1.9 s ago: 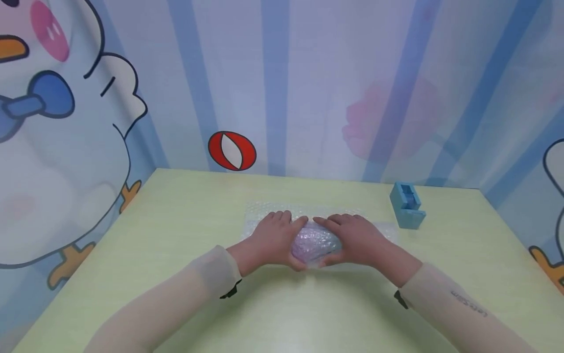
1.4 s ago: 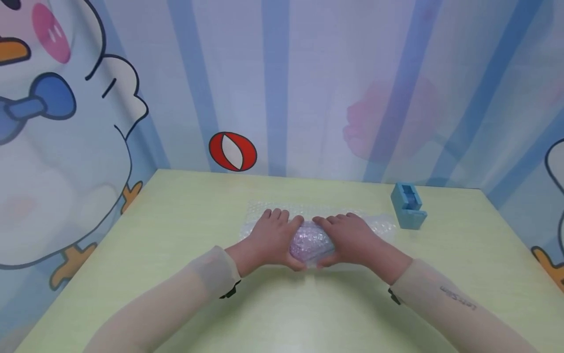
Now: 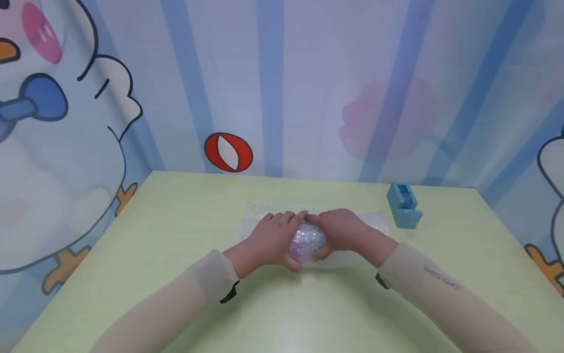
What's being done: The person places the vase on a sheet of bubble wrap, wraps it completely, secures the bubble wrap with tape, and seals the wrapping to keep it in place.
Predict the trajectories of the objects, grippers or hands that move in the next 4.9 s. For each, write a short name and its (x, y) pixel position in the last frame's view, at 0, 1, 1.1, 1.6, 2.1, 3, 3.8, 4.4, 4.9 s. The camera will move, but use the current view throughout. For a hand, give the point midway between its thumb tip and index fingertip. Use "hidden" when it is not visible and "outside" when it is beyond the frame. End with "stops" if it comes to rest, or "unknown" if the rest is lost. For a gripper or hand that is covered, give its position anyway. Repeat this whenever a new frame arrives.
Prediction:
left hand: (302, 235) (299, 243) (299, 244) (298, 238) (298, 236) (297, 232) (296, 220) (296, 236) (296, 236)

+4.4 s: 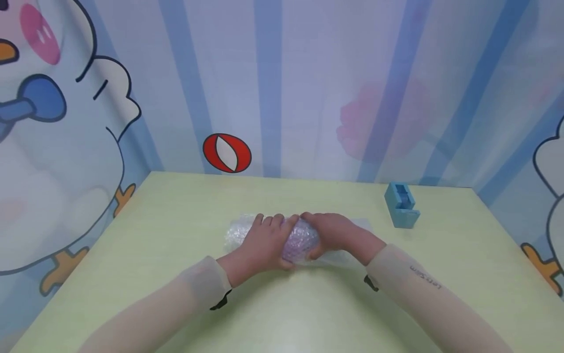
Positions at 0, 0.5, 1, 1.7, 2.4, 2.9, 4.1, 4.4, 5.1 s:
left hand: (295, 236) (295, 236) (298, 240) (296, 237) (296, 230) (297, 222) (298, 233) (298, 231) (300, 239)
right hand: (303, 233) (304, 233) (307, 239) (309, 243) (306, 235) (305, 231) (306, 231) (306, 231) (309, 238)

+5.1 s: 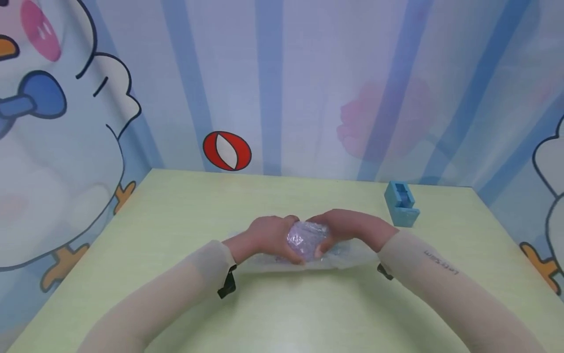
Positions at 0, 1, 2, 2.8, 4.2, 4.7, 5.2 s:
pastel vase in bubble wrap: (308, 243) (306, 243) (305, 241) (304, 236) (305, 232) (306, 234) (308, 244)
left hand: (299, 237) (298, 234) (301, 224) (298, 224) (295, 224) (296, 223) (298, 230)
right hand: (308, 236) (306, 240) (308, 236) (306, 232) (309, 223) (313, 230) (313, 241)

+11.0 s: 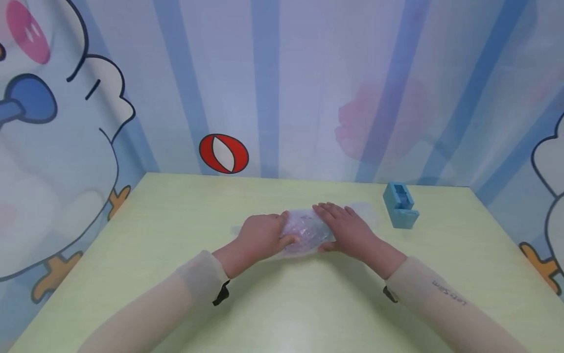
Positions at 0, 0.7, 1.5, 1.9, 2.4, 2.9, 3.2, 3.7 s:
pastel vase in bubble wrap: (307, 231) (306, 229) (302, 243) (302, 243) (306, 245) stops
left hand: (291, 225) (293, 223) (305, 236) (307, 244) (313, 242) (309, 229) stops
right hand: (315, 224) (315, 217) (311, 209) (309, 205) (314, 204) (315, 207) (315, 208) (324, 207)

